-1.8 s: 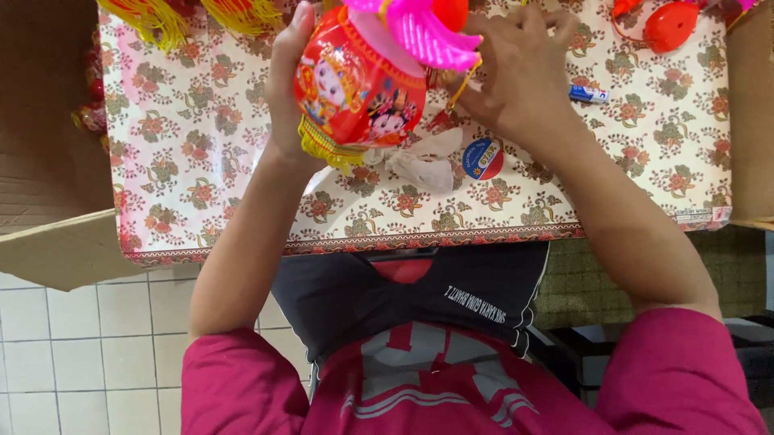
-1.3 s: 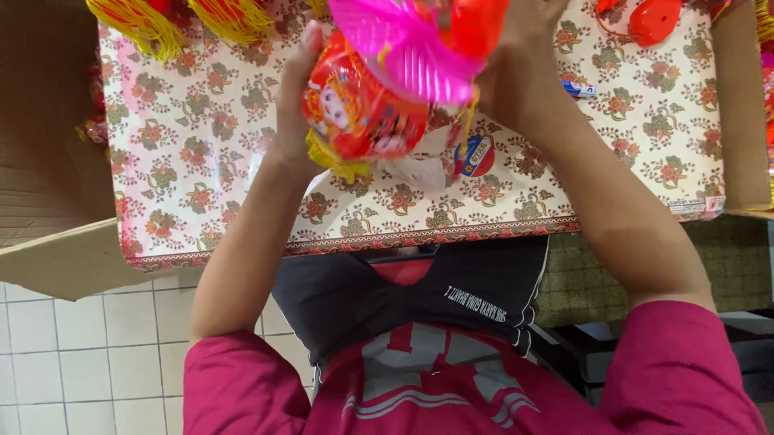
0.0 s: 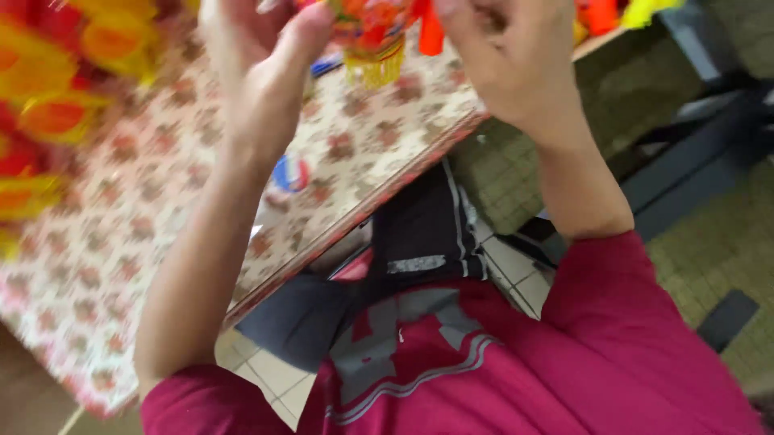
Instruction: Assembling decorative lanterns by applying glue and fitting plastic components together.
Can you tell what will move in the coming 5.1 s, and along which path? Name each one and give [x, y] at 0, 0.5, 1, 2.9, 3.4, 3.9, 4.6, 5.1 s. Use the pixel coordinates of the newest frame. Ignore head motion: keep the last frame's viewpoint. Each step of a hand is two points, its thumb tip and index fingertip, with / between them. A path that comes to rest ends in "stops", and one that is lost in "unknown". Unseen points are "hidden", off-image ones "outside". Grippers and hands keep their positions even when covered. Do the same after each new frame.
red lantern with pink roof and cartoon children: [369, 22] [456, 7] outside outside stops
red lantern with pink roof and yellow fringe: hidden hidden hidden outside outside [163, 46] [97, 105] [97, 105]
orange plastic handle tube: outside outside hidden outside [237, 97] [207, 109] [230, 146] [210, 140]
orange conical handle cap: hidden hidden hidden hidden [194, 109] [140, 144] [146, 161] [120, 154]

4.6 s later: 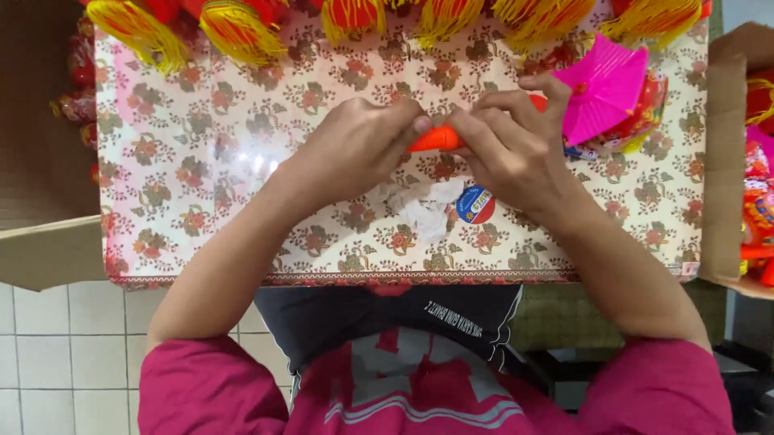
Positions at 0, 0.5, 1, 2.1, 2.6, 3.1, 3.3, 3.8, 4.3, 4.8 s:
orange plastic handle tube: [426, 139] [435, 128] [437, 130] [445, 140] [422, 133] [421, 126] [426, 135] [441, 149] [440, 137] [443, 145]
orange conical handle cap: [452, 137] [472, 129] [467, 133] [465, 138] [449, 122] [447, 114] [446, 110] [445, 101] stops
blue and white AA battery: [532, 147] [532, 147] [532, 147] [532, 147] [532, 147] [532, 147] [532, 147] [515, 146] [521, 144] [481, 150]
left hand: [423, 125]/[419, 135] [458, 146]/[435, 112] [461, 148]/[431, 119] [445, 145]/[420, 162] [438, 115]/[438, 104] [438, 111]/[424, 112] [443, 117]/[432, 110] [469, 177]/[444, 134] [471, 151]/[441, 126] [468, 158]/[447, 131]
right hand: [436, 129]/[455, 120] [445, 135]/[470, 110] [441, 135]/[463, 111] [470, 107]/[480, 129] [450, 107]/[456, 97] [541, 79]/[569, 107] [513, 149]/[530, 126] [515, 121]/[533, 125] [548, 155]/[568, 150] [477, 170]/[481, 145]

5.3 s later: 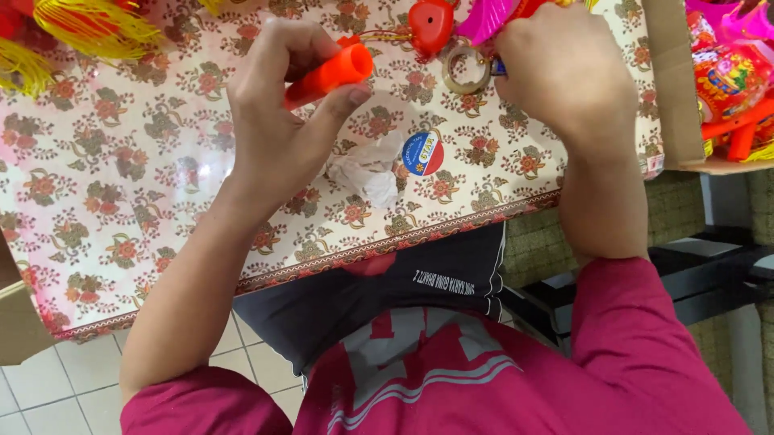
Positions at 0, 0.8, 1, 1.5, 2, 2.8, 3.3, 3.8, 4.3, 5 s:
orange plastic handle tube: [329, 75] [354, 87] [354, 81] [344, 80] [314, 38] [324, 71] [331, 82] [353, 75] [359, 73] [339, 59]
orange conical handle cap: [350, 41] hidden hidden hidden hidden [378, 53] [377, 71] [381, 67] [392, 64] [399, 42]
blue and white AA battery: [499, 66] [422, 48] [448, 42] [394, 61] [339, 16] [357, 59] hidden hidden hidden hidden
left hand: [369, 78]/[331, 62] [392, 96]/[357, 76] [390, 93]/[356, 70] [390, 87]/[346, 70] [331, 55]/[312, 37] [348, 78]/[349, 41] [364, 93]/[347, 81] [360, 57]/[338, 65] [349, 88]/[350, 47] [360, 74]/[320, 22]
right hand: [521, 74]/[537, 75] [442, 51]/[469, 35] [463, 26]/[476, 12] [385, 78]/[405, 68] [400, 88]/[374, 5] [369, 61]/[369, 32] [367, 84]/[365, 58] [372, 76]/[364, 46] [373, 79]/[377, 48] [393, 58]/[398, 26]

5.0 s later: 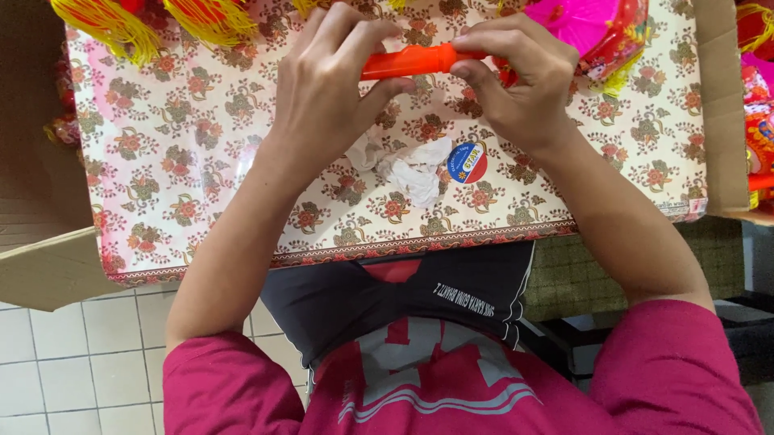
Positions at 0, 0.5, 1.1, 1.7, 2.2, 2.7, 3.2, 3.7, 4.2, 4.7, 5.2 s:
orange plastic handle tube: [403, 63] [406, 59] [408, 57] [411, 62] [412, 69] [411, 68] [419, 69] [403, 75] [419, 70] [407, 82] [407, 96]
orange conical handle cap: [457, 56] [458, 52] [459, 56] [458, 57] [462, 57] [455, 62] [449, 62] [440, 71] [455, 68] [450, 71] [440, 87]
left hand: [417, 79]/[393, 29] [396, 69]/[393, 38] [410, 64]/[399, 36] [419, 79]/[401, 41] [423, 87]/[393, 48] [401, 53]/[381, 63] [411, 75]/[408, 81] [407, 76]/[400, 88] [414, 65]/[406, 59] [427, 102]/[408, 64] [431, 119]/[408, 80]
right hand: [451, 66]/[460, 41] [457, 63]/[465, 36] [451, 65]/[464, 39] [450, 65]/[460, 41] [452, 65]/[464, 41] [446, 68]/[461, 49] [444, 65]/[456, 54] [434, 78]/[446, 65] [435, 83]/[442, 63] [430, 87]/[444, 65] [423, 102]/[434, 77]

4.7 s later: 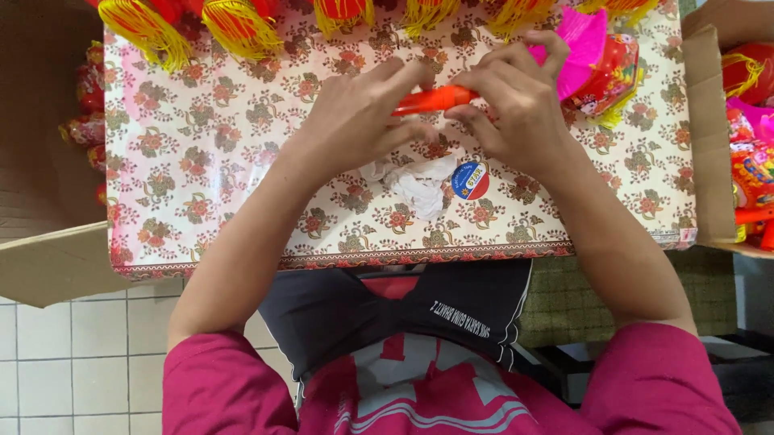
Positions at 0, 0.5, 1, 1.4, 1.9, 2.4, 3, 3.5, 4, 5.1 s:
orange plastic handle tube: [420, 103] [419, 115] [423, 115] [413, 104] [421, 109] [406, 110] [429, 112] [425, 84] [412, 93] [389, 53]
orange conical handle cap: [460, 95] [450, 109] [445, 112] [444, 102] [457, 106] [449, 108] [427, 80] stops
blue and white AA battery: hidden hidden hidden hidden hidden [428, 102] [450, 101] [518, 117] [510, 117] [510, 117]
left hand: [438, 121]/[422, 86] [441, 137]/[421, 101] [428, 111]/[426, 120] [432, 121]/[427, 97] [432, 111]/[427, 100] [419, 93]/[409, 113] [437, 105]/[436, 120] [428, 78]/[427, 92] [432, 96]/[432, 84] [415, 62]/[394, 38]
right hand: [441, 108]/[454, 89] [433, 121]/[445, 99] [433, 115]/[437, 99] [440, 114]/[441, 89] [442, 112]/[437, 84] [431, 115]/[443, 98] [466, 91]/[462, 89] [513, 118]/[515, 124] [470, 137]/[485, 89] [524, 129]/[530, 124]

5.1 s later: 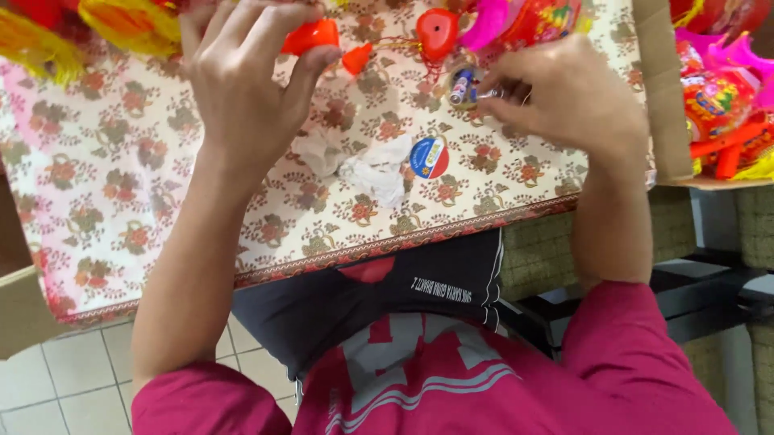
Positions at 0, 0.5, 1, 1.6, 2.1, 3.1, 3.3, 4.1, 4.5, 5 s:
red lantern with pink roof and yellow fringe: [532, 19] [532, 19] [532, 19] [532, 19] [532, 19] [532, 19] [532, 21] outside outside outside
orange plastic handle tube: [308, 37] [356, 77] [299, 57] [312, 70] [322, 65] [332, 46] [335, 44] [350, 44] [336, 40] [325, 4]
orange conical handle cap: [357, 58] [354, 63] [351, 66] [350, 64] [362, 58] [373, 39] [381, 44] [379, 39] [378, 32] outside
blue and white AA battery: [490, 93] hidden hidden hidden hidden hidden hidden hidden hidden [471, 91]
left hand: [340, 45]/[312, 18] [378, 88]/[364, 58] [314, 72]/[300, 51] [347, 66]/[311, 68] [340, 68]/[340, 43] [350, 55]/[317, 24] [345, 48]/[317, 27] [353, 57]/[335, 21] [341, 45]/[316, 21] [302, 40]/outside
right hand: [476, 99]/[481, 92] [420, 113]/[431, 61] [359, 73]/[345, 57] [344, 71]/[350, 54] [352, 70]/[353, 38] [367, 53]/[373, 26] [377, 49]/[377, 24] [377, 55]/[377, 30] [375, 67]/[383, 19] [485, 67]/outside

